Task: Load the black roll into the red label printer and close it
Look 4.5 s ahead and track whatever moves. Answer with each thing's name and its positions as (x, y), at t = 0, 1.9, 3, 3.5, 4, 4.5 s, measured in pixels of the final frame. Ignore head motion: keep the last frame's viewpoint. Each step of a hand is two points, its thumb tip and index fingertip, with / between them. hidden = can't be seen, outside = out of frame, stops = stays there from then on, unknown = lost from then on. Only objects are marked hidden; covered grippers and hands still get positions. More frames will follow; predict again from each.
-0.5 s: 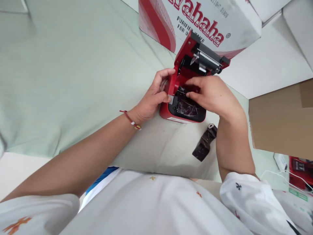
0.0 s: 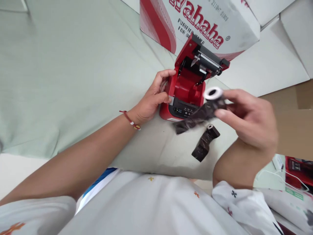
red label printer: (188, 88) (187, 86) (187, 94) (189, 95) (187, 93) (187, 87)
black label roll: (205, 110) (189, 148) stops
black label roll: (205, 142) (193, 110) (196, 112) (196, 112) (196, 112) (190, 109)
left hand: (175, 97)/(175, 75) (174, 101)/(174, 75) (171, 89)/(182, 80) (174, 106)/(178, 82) (168, 102)/(165, 60) (173, 102)/(176, 75)
right hand: (214, 112)/(213, 100) (188, 98)/(183, 96) (209, 100)/(192, 103) (204, 105)/(192, 104) (194, 130)/(187, 124) (189, 95)/(185, 94)

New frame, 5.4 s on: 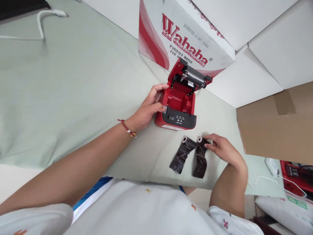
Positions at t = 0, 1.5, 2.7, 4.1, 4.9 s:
black label roll: (182, 154) (180, 114) (177, 117) (179, 115) (203, 138)
left hand: (167, 110)/(168, 89) (167, 111)/(169, 89) (170, 75)/(177, 87) (167, 111)/(170, 79) (166, 108)/(171, 83)
right hand: (205, 143)/(202, 139) (176, 105)/(172, 104) (178, 141)/(170, 137) (186, 104)/(181, 101) (211, 128)/(209, 124)

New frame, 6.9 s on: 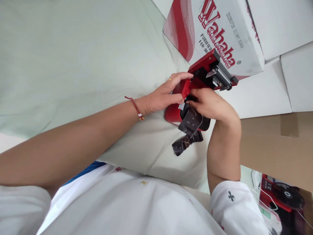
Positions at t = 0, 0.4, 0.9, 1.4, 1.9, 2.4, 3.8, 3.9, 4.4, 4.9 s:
red label printer: (193, 91) (194, 90) (196, 96) (203, 108) (202, 101) (197, 104) (192, 95) (192, 97) (195, 98) (196, 98)
black label roll: (192, 116) (191, 118) (193, 118) (188, 120) (191, 120) (194, 123) (202, 110) (216, 113) (205, 147) (205, 155)
left hand: (182, 103)/(194, 80) (181, 103)/(194, 78) (185, 98)/(196, 65) (215, 60)/(209, 81) (192, 92)/(188, 104) (183, 111)/(195, 64) (184, 106)/(197, 81) (184, 105)/(197, 81) (186, 105)/(195, 82) (186, 106)/(195, 83)
right hand: (190, 103)/(188, 105) (193, 103)/(186, 98) (184, 141)/(179, 136) (179, 140)/(173, 134) (181, 143)/(175, 137) (182, 141)/(175, 135) (201, 109)/(202, 101) (210, 116)/(212, 107) (208, 136)/(206, 131) (196, 134)/(197, 125)

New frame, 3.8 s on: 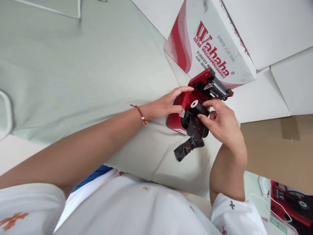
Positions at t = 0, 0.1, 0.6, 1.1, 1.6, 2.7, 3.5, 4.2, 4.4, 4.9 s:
red label printer: (191, 103) (191, 105) (194, 106) (195, 106) (193, 107) (191, 105) (193, 107) (193, 111) (192, 111) (195, 110)
black label roll: (186, 149) (186, 149) (186, 149) (189, 150) (212, 142) (193, 118) stops
black label roll: (198, 118) (209, 120) (205, 151) (204, 158) stops
left hand: (184, 114)/(195, 91) (183, 113)/(194, 90) (185, 113)/(193, 92) (186, 113)/(193, 92) (185, 112)/(193, 91) (183, 113)/(194, 92) (186, 114)/(192, 83) (183, 97)/(194, 99) (185, 104)/(192, 100) (184, 113)/(193, 96)
right hand: (200, 115)/(200, 108) (208, 122)/(210, 114) (208, 141)/(207, 136) (197, 139)/(198, 131) (212, 140)/(208, 127) (192, 107)/(190, 113) (217, 98)/(217, 85) (209, 124)/(200, 116) (208, 123)/(198, 117) (188, 135)/(183, 124)

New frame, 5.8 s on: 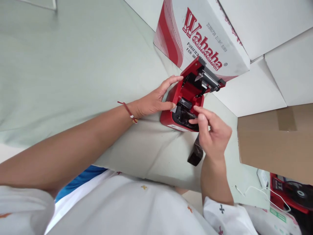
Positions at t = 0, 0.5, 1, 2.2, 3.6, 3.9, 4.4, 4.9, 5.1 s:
black label roll: (184, 110) (188, 110) (201, 150) (169, 146) stops
black label roll: (197, 152) (197, 152) (197, 152) (194, 146) (189, 119) (194, 117) (190, 122) stops
left hand: (178, 110)/(185, 80) (178, 108)/(186, 84) stops
right hand: (197, 116)/(191, 110) (188, 106)/(185, 103) (202, 145)/(203, 140) (200, 135)/(200, 129) (185, 108)/(182, 108) (187, 107)/(183, 105) (184, 106)/(181, 109) (186, 104)/(181, 105) (188, 106)/(181, 104)

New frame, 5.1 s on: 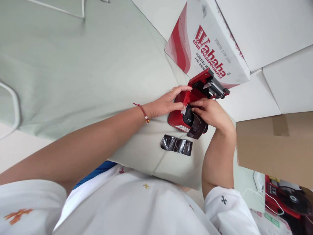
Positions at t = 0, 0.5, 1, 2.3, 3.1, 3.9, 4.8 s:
black label roll: (177, 144) (177, 144) (177, 144) (177, 144) (177, 144) (177, 144) (199, 112)
black label roll: (197, 123) (199, 125) (199, 125) (199, 125) (197, 119) (197, 155) (196, 157)
left hand: (184, 109)/(194, 91) (184, 109)/(194, 89) (188, 100)/(198, 92) (188, 113)/(194, 81) (186, 110)/(195, 93) (184, 110)/(193, 92) (186, 109)/(193, 89)
right hand: (194, 109)/(187, 107) (237, 88)/(239, 75) (213, 119)/(203, 114) (189, 135)/(184, 125) (194, 110)/(191, 108) (205, 147)/(206, 144) (200, 108)/(198, 108)

